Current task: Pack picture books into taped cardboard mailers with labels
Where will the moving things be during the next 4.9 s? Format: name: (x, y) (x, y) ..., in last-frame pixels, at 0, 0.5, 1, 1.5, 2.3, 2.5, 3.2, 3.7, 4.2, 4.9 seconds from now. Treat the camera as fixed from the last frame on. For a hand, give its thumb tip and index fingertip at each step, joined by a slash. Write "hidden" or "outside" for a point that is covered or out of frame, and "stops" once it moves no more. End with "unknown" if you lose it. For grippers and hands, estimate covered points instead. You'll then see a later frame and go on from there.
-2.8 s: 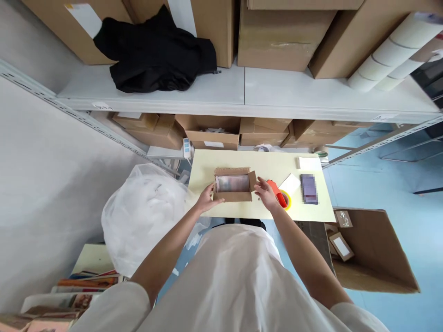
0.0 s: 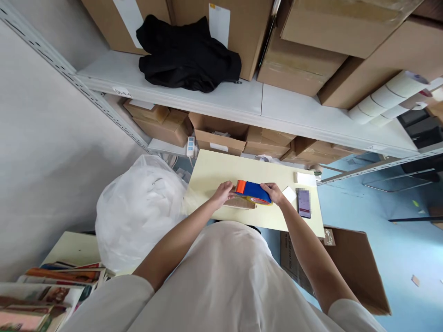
small cardboard mailer box: (237, 198) (237, 198) (237, 198) (235, 196) (236, 191) (234, 190) (232, 190) (230, 188) (231, 190) (235, 191)
orange and blue tape dispenser: (253, 191) (255, 192) (266, 196) (260, 198) (278, 200) (268, 198) (274, 201) (266, 193) (275, 207) (275, 208)
left hand: (232, 183)/(234, 185) (240, 189)/(239, 190) (214, 187)/(210, 192) (219, 193)/(217, 192) (225, 202)/(229, 184) (221, 199)/(226, 181) (248, 205)/(253, 191) (251, 206)/(251, 200) (216, 189)/(205, 179) (222, 196)/(221, 191)
right hand: (259, 186)/(266, 195) (263, 186)/(267, 196) (270, 190)/(278, 199) (264, 193)/(275, 201) (281, 195)/(288, 203) (271, 193)/(278, 201) (275, 196)/(282, 205) (261, 191)/(265, 198) (270, 212)/(271, 212) (245, 199)/(246, 195)

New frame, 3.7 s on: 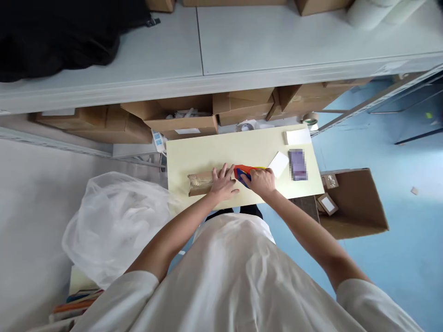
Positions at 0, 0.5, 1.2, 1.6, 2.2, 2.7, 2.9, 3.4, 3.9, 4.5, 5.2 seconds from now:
small cardboard mailer box: (209, 182) (211, 181) (216, 182) (218, 171) (213, 169) stops
orange and blue tape dispenser: (251, 175) (267, 182) (267, 183) (267, 183) (268, 181) (261, 182) (264, 185) (259, 190) (258, 192) (259, 177) (259, 183)
left hand: (239, 192)/(238, 185) (194, 187)/(180, 178) (202, 193)/(202, 185) (202, 174)/(203, 173) (231, 177)/(226, 157) (238, 174)/(232, 157) (257, 168)/(252, 166) (255, 169)/(253, 175) (253, 174)/(252, 176) (251, 160)/(245, 163) (256, 170)/(248, 170)
right hand: (243, 176)/(251, 180) (262, 190)/(265, 188) (229, 187)/(230, 181) (231, 172)/(232, 164) (262, 195)/(264, 187) (266, 191)/(267, 190) (271, 195)/(270, 193) (265, 199)/(263, 198) (263, 200)/(261, 199) (265, 179)/(266, 188) (264, 186)/(261, 194)

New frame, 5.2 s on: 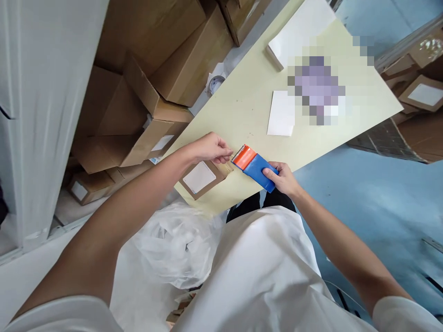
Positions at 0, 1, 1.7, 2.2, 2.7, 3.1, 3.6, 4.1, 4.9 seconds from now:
small cardboard mailer box: (204, 175) hidden (198, 181) (205, 172) (203, 170) (205, 171) (197, 167) (193, 165) (199, 169)
orange and blue tape dispenser: (255, 168) (245, 190) (240, 189) (225, 150) (226, 148) (252, 175) (236, 166) (232, 160) (226, 150)
right hand: (262, 170)/(266, 178) (250, 183)/(245, 190) (245, 179)/(238, 182) (217, 131)/(219, 142) (235, 154)/(223, 137) (262, 185)/(249, 161) (242, 176)/(235, 153) unknown

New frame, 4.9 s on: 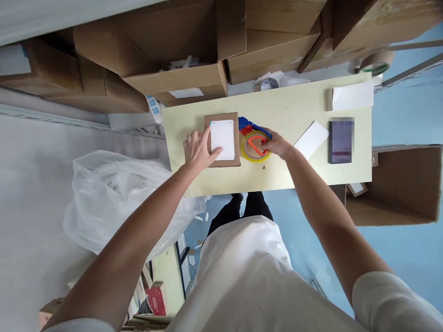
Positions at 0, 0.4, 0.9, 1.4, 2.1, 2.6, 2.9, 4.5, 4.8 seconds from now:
small cardboard mailer box: (222, 140) (224, 142) (222, 145) (207, 148) (210, 153) (214, 149) (215, 150) (219, 153) (231, 157)
orange and blue tape dispenser: (254, 140) (257, 150) (248, 182) (248, 145) (262, 181) (269, 180) (276, 174) hidden hidden
left hand: (222, 148)/(210, 123) (229, 150)/(224, 116) (224, 149)/(210, 119) (227, 167)/(223, 131) (228, 169)/(228, 135) (227, 161)/(213, 131) (222, 160)/(210, 137) (210, 179)/(203, 162) (207, 166)/(209, 165)
right hand: (260, 149)/(256, 131) (262, 161)/(257, 145) (251, 193)/(258, 170) (255, 150)/(246, 133) (267, 186)/(255, 166) (274, 190)/(271, 167) (289, 196)/(286, 167) (239, 179)/(241, 156) (258, 162)/(255, 159)

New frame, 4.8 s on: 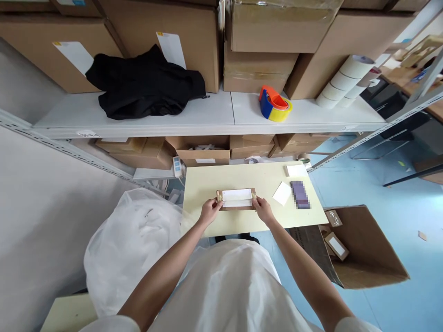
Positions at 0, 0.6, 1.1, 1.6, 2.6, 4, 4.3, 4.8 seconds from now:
white shipping label: (282, 193) (282, 193) (283, 192) (281, 193) (286, 188) (278, 179) (272, 175) (268, 181)
left hand: (221, 203)/(220, 205) (221, 202)/(218, 198) (249, 200)/(246, 191) (259, 201)/(256, 195) (268, 195)/(267, 188) (275, 174)/(272, 175) (273, 174)/(271, 166) (274, 184)/(273, 188)
right hand: (254, 200)/(251, 201) (256, 200)/(253, 199) (280, 205)/(281, 195) (280, 206)/(276, 202) (287, 192)/(287, 194) (282, 187)/(281, 187) (279, 186)/(277, 190) (278, 189)/(274, 192)

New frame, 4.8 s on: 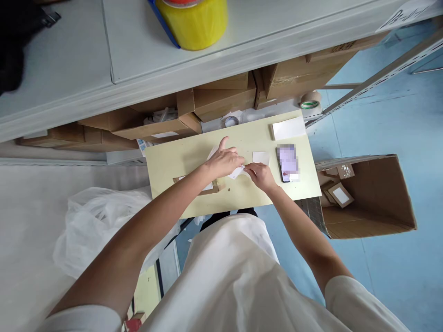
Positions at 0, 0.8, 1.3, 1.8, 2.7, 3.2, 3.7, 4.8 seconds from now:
white shipping label: (228, 161) (214, 158) (161, 195) (126, 255) (99, 263) (130, 250) (162, 237) (203, 167)
left hand: (239, 164)/(239, 169) (205, 141)/(207, 143) (165, 225)/(175, 214) (121, 271)/(143, 254) (114, 288)/(134, 278) (135, 276)/(145, 274) (136, 237)/(143, 239) (135, 117)/(133, 109)
right hand: (246, 169)/(243, 172) (237, 164)/(250, 141) (173, 221)/(165, 201) (143, 263)/(132, 258) (120, 300)/(116, 288) (144, 280)/(144, 270) (172, 248)/(179, 242) (218, 185)/(222, 181)

